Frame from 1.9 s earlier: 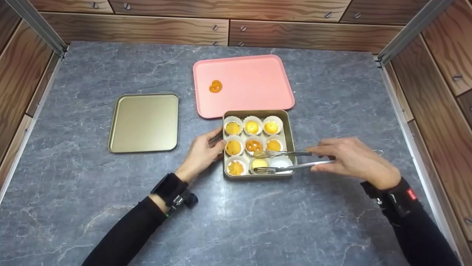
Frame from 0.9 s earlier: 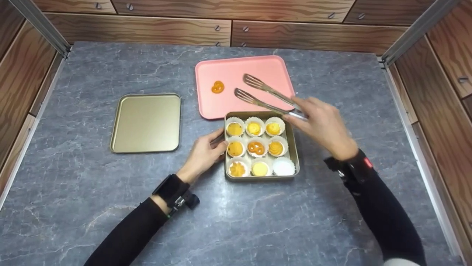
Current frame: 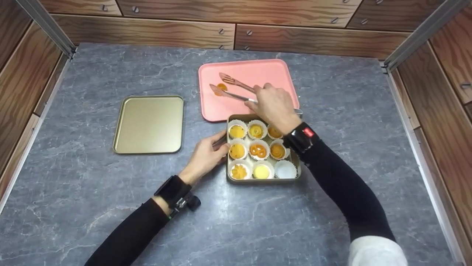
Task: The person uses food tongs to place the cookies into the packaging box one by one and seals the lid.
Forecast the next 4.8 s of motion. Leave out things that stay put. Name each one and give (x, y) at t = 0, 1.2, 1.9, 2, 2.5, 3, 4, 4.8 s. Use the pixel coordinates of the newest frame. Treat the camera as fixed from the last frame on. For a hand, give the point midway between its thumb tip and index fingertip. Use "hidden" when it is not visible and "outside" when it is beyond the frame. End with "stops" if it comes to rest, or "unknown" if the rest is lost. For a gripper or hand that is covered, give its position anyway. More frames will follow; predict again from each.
metal food tongs: (254, 98) (270, 91) (275, 91) (278, 92) (293, 101) (307, 114) (333, 149) (346, 161)
brown pretzel-shaped cookie: (221, 88) (243, 78) (247, 79) (248, 80) (257, 86) (262, 97) (276, 134) (280, 155)
right hand: (258, 104) (274, 100) (280, 100) (283, 101) (295, 110) (307, 120) (335, 156) (341, 168)

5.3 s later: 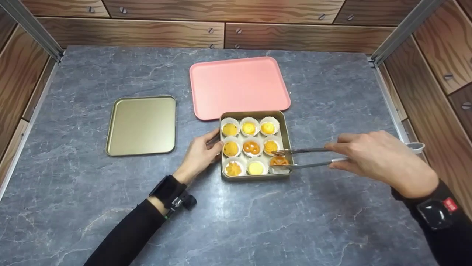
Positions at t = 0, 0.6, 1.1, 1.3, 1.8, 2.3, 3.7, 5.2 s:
metal food tongs: (341, 156) (331, 157) (328, 150) (325, 138) (333, 124) (329, 127) stops
square gold tin lid: (142, 126) (142, 126) (142, 126) (142, 126) (142, 126) (142, 126) (142, 126) (141, 101)
left hand: (229, 139) (228, 139) (228, 139) (228, 139) (228, 139) (228, 139) (153, 112) (129, 116)
right hand: (331, 162) (326, 164) (324, 154) (328, 143) (334, 134) (333, 139) (331, 127) (311, 138)

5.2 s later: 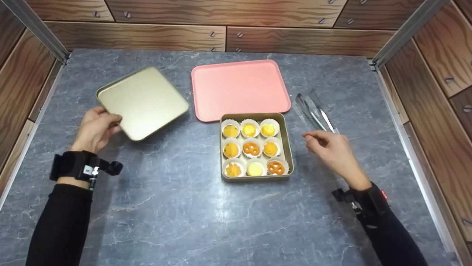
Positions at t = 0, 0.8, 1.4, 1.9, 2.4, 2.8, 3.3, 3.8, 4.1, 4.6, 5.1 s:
square gold tin lid: (143, 103) (214, 81) (256, 119) (256, 123) (259, 133) (258, 140) (257, 142) stops
left hand: (131, 117) (195, 99) (234, 126) (225, 120) (231, 133) (232, 139) (231, 142) (232, 144) (232, 143) (232, 143) (243, 137)
right hand: (310, 140) (290, 117) (287, 107) (291, 117) (293, 127) (294, 133) (293, 137) (293, 139) (292, 140) (293, 138) (284, 136)

